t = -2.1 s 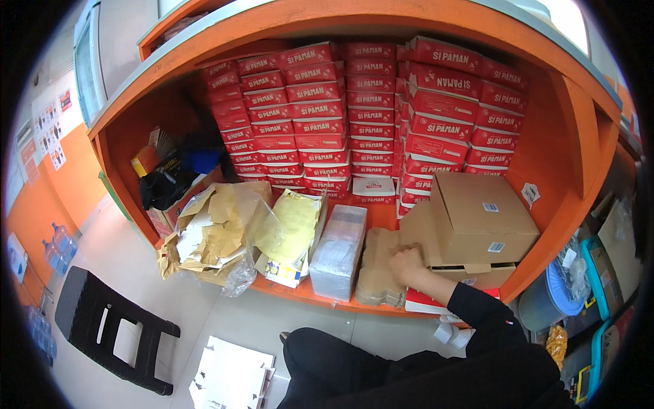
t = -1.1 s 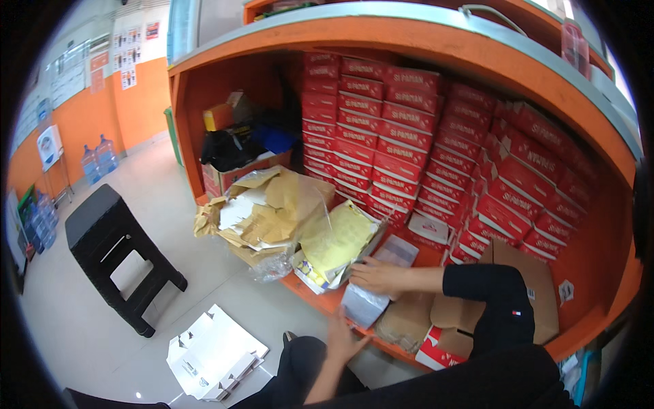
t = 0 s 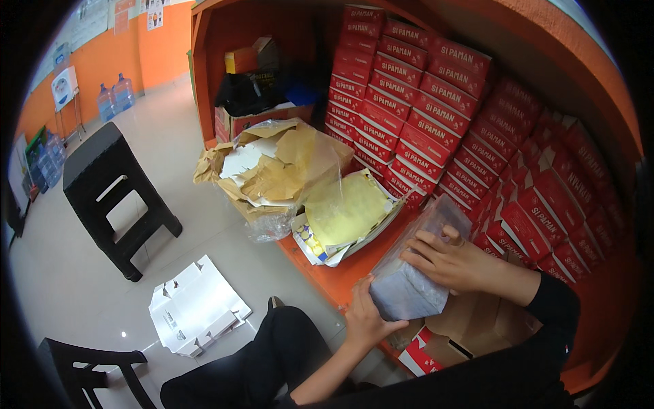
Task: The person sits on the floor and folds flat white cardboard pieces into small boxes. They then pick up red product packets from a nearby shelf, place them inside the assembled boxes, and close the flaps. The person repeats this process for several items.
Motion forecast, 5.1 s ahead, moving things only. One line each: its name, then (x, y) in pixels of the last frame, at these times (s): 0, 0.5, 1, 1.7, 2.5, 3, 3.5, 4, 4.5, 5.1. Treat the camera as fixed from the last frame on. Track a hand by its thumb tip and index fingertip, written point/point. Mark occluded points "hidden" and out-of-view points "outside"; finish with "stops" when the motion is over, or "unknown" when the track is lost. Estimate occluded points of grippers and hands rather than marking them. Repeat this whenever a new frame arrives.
plastic-wrapped white pack: (421, 261) (433, 289) (430, 294) stops
bundle of yellow and printed papers: (344, 213) (344, 213) (355, 211) (465, 140) (368, 215) (444, 242) (534, 274) (520, 303) stops
left hand: (405, 320)/(372, 277) (414, 334)/(389, 297) (249, 336)/(237, 326) (201, 339)/(193, 334) (327, 260)/(332, 249) (286, 305)/(292, 291) (204, 330)/(189, 316) (222, 338)/(217, 331) stops
right hand: (431, 271)/(410, 254) (437, 283)/(413, 272) (405, 171)/(395, 165) (585, 140)/(585, 128) (406, 249)/(392, 234) (473, 259)/(463, 237) (522, 329)/(521, 307) (431, 324)/(445, 296) (245, 312)/(246, 296) (245, 313)/(245, 307)

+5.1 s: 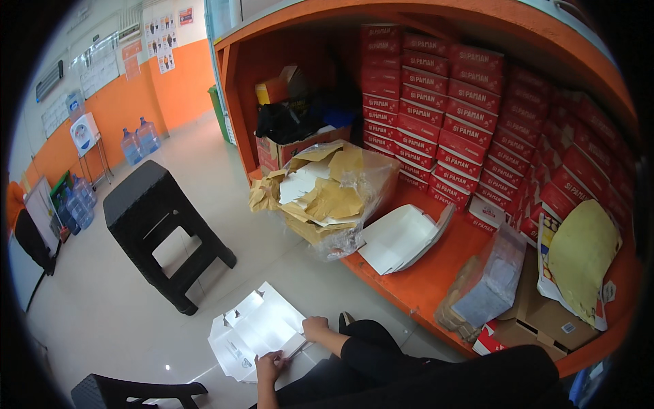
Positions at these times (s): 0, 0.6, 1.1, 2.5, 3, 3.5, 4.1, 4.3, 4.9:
black plastic stool: (128, 395) (128, 395) (128, 395) (128, 395) (128, 395) (128, 395) (128, 395) outside hidden
red and white cardboard box: (259, 330) (249, 332) (244, 329) (232, 340) (241, 350) (238, 369) (219, 324) (193, 340) (196, 401)
left hand: (285, 359)/(282, 354) (286, 354)/(282, 351) (278, 346)/(274, 342) (230, 348)/(241, 337) (238, 379)/(230, 373) (272, 373)/(261, 366) (228, 408)/(192, 406) outside outside
right hand: (310, 334)/(309, 329) (302, 330)/(299, 327) (292, 318)/(289, 315) (291, 389)/outside (273, 364)/(274, 351) (271, 369)/(277, 357) (242, 359)/(240, 353) (220, 378)/(206, 376) (226, 395)/(217, 383)

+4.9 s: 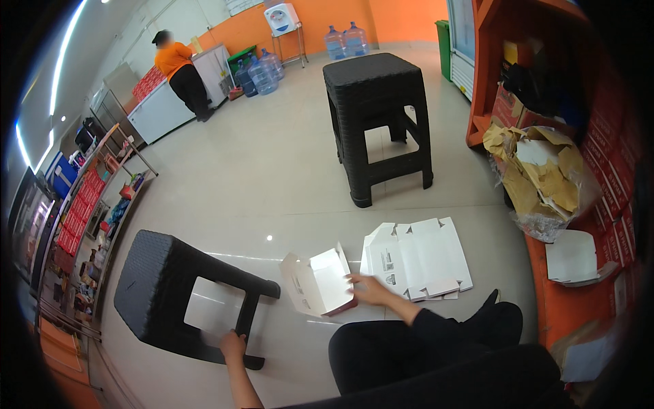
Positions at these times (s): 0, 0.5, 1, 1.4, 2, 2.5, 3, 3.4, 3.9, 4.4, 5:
red and white cardboard box: (417, 260) (417, 259) (419, 258) (421, 257) (424, 259) (426, 262) (447, 275) (454, 263) (462, 257) (474, 268) (439, 262)
left hand: (243, 336)/(234, 336) (349, 301)/(346, 292) (362, 298)/(355, 289) (438, 297)/(438, 290) (434, 286)/(426, 285) (432, 289)/(431, 282) (437, 283)/(432, 286) (458, 292)/(451, 292) (417, 247)/(438, 243) (413, 284)/(412, 275) (410, 285)/(414, 270)
right hand: (347, 292)/(346, 277) (455, 281)/(467, 276) (461, 289)/(464, 283) (463, 276)/(463, 272) (471, 287)/(459, 276) (461, 293)/(458, 278) (472, 271)/(473, 266) (470, 285)/(468, 283) (444, 344)/(403, 355) (466, 274)/(470, 272) (426, 267)/(428, 264)

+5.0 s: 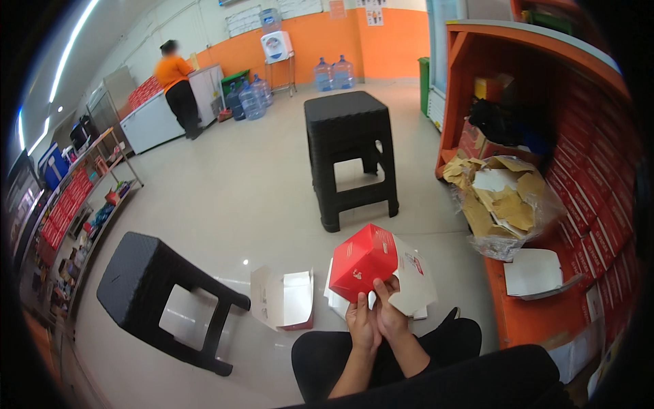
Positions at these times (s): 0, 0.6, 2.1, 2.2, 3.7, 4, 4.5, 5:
red and white cardboard box: (374, 266) (286, 298) stops
red and white cardboard box: (337, 299) (337, 299) (403, 267) (404, 269) (416, 270) (416, 266) (396, 252) (377, 264)
left hand: (360, 294)/(365, 282) (288, 337)/(292, 331) (397, 291)/(393, 292) (397, 292)/(393, 294) (411, 273)/(413, 274) (375, 251)/(395, 246) (363, 278)/(355, 267) (369, 290)/(366, 282)
right hand: (374, 278)/(377, 276) (285, 328)/(286, 327) (428, 284)/(426, 281) (428, 281)/(427, 279) (426, 284)/(426, 275) (388, 356)/(364, 357) (421, 272)/(420, 264) (383, 287)/(391, 286)

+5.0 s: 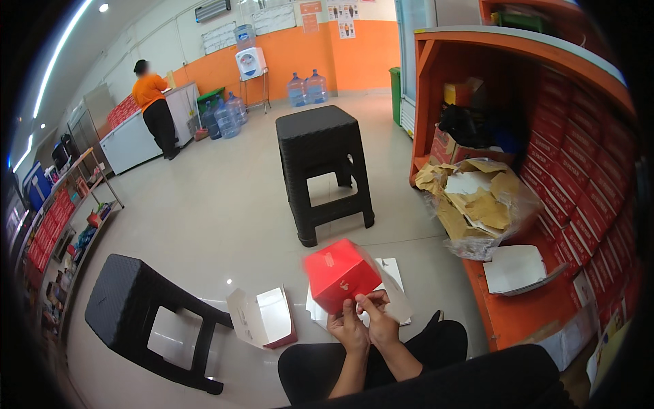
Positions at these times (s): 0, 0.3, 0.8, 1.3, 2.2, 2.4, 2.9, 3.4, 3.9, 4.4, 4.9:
red and white cardboard box: (347, 276) (344, 273) (265, 318) stops
red and white cardboard box: (388, 286) (388, 286) (388, 286) (334, 283) (377, 267) (374, 270) (375, 269) (384, 256) (387, 256) (405, 253) (424, 270)
left hand: (345, 301)/(341, 294) (325, 317)/(329, 307) (245, 355)/(270, 345) (264, 325)/(252, 323) (374, 317)/(372, 314) (375, 325)/(372, 318) (373, 331)/(370, 323) (370, 320)/(370, 318) (369, 306)/(365, 313) (374, 305)/(371, 310) (361, 265)/(384, 276)
right hand: (358, 297)/(366, 296) (323, 284)/(325, 281) (275, 346)/(274, 343) (356, 320)/(351, 308) (410, 330)/(396, 311) (411, 329)/(396, 311) (406, 320)/(401, 313) (396, 306)/(404, 303) (399, 292)/(400, 288) (390, 295)/(388, 294) (359, 355)/(349, 357)

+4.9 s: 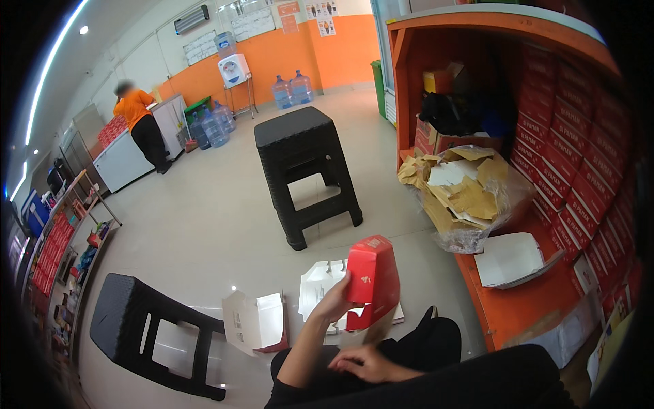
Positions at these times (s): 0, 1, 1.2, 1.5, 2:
red and white cardboard box: (372, 281) (306, 282) (299, 284) (281, 285) (272, 320)
left hand: (341, 267)/(367, 276) (305, 304)/(313, 300) (302, 306)/(309, 301) (267, 344)/(272, 336) (245, 359)/(267, 347)
right hand: (342, 358)/(334, 360) (322, 299)/(332, 297) (306, 303)/(316, 300) (270, 296)/(273, 292) (274, 354)/(276, 354)

